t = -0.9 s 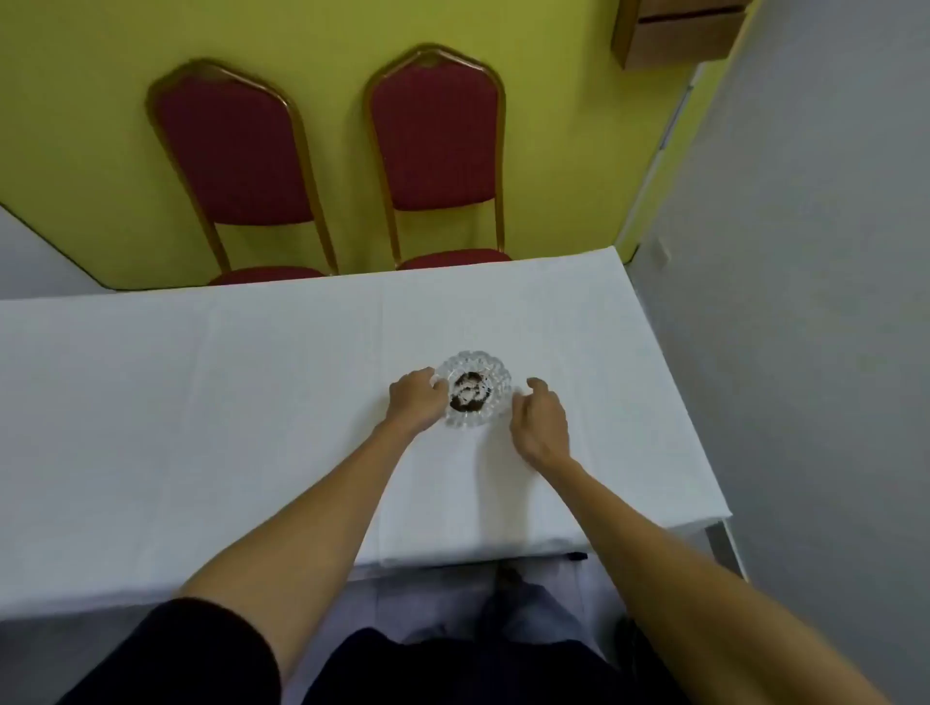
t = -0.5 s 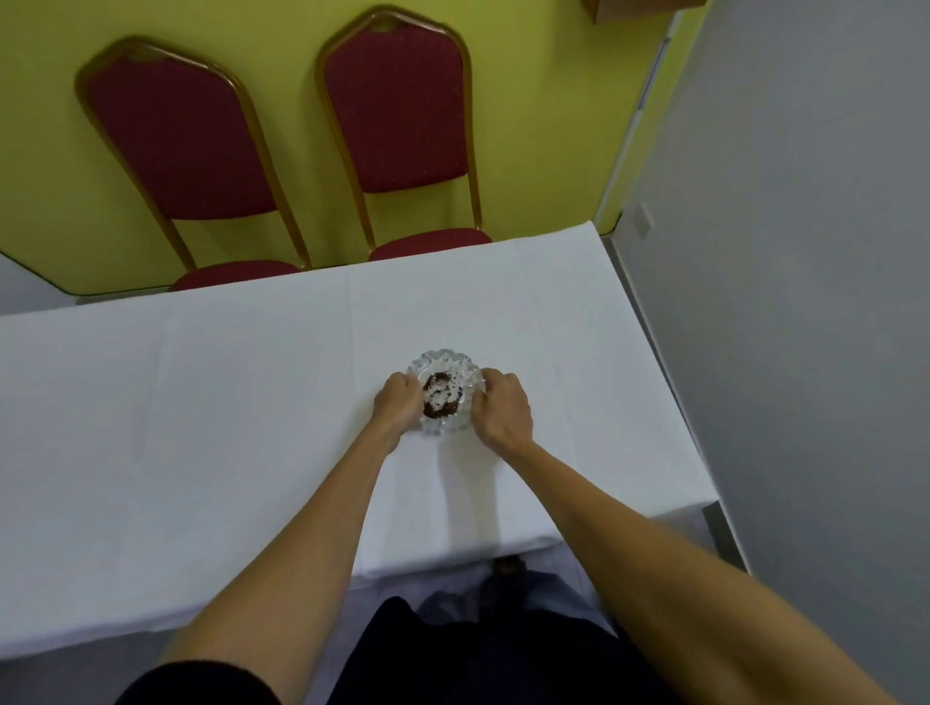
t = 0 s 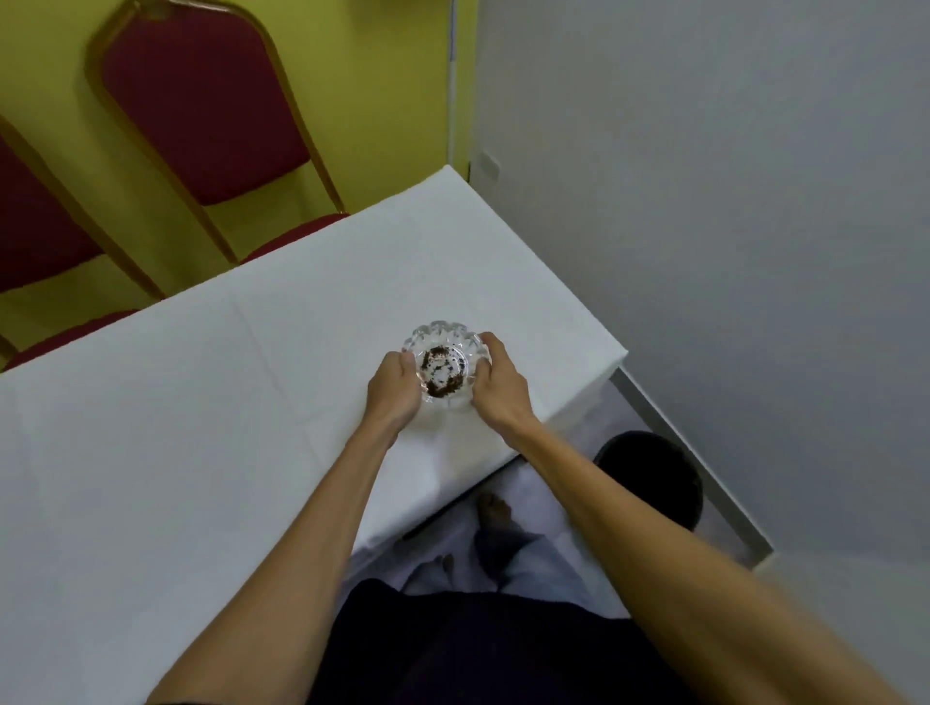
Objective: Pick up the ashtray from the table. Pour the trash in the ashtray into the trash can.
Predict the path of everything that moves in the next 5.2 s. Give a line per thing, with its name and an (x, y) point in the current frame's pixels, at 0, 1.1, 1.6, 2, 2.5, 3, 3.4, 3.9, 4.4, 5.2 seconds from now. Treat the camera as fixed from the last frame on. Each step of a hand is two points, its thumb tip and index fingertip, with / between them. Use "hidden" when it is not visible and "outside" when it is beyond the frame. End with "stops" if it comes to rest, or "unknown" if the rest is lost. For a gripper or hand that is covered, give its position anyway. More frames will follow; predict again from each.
clear glass ashtray: (443, 365) (756, 528) (672, 490) (643, 486) (639, 491) (638, 488) (617, 483) (620, 482) (623, 485) (636, 490)
left hand: (404, 349)/(413, 367) (753, 475)/(730, 495) (672, 458)/(669, 465) (639, 459)/(631, 470) (636, 473)/(635, 480) (621, 451)/(624, 444) (611, 456)/(618, 440) (608, 458)/(617, 439) (612, 462)/(619, 441) (621, 473)/(626, 480)
right hand: (487, 358)/(483, 334) (812, 538)/(791, 512) (707, 496)/(704, 481) (664, 496)/(666, 487) (651, 508)/(657, 500) (655, 489)/(648, 491) (637, 486)/(627, 494) (640, 483)/(629, 489) (642, 483)/(630, 489) (651, 500)/(648, 500)

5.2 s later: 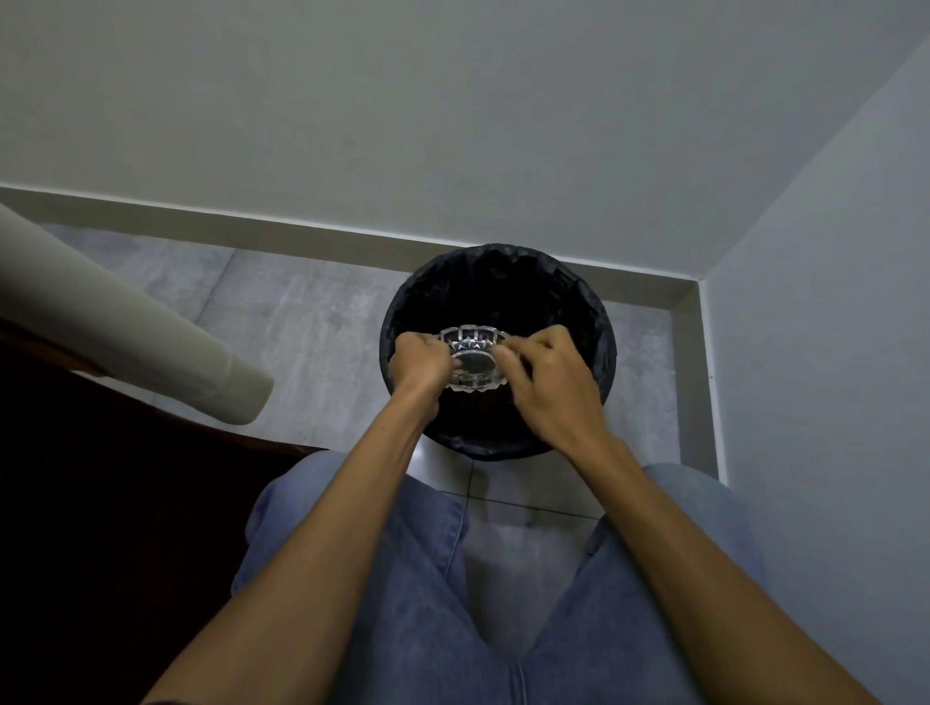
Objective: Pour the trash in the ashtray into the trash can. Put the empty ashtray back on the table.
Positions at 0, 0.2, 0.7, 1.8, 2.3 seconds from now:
clear glass ashtray: (472, 358) (479, 345) (475, 198) hidden hidden
left hand: (432, 354)/(450, 358) (437, 339)/(452, 338) (367, 219)/(423, 186) unknown
right hand: (497, 346)/(499, 353) (525, 329)/(509, 355) (608, 117)/(549, 126) unknown

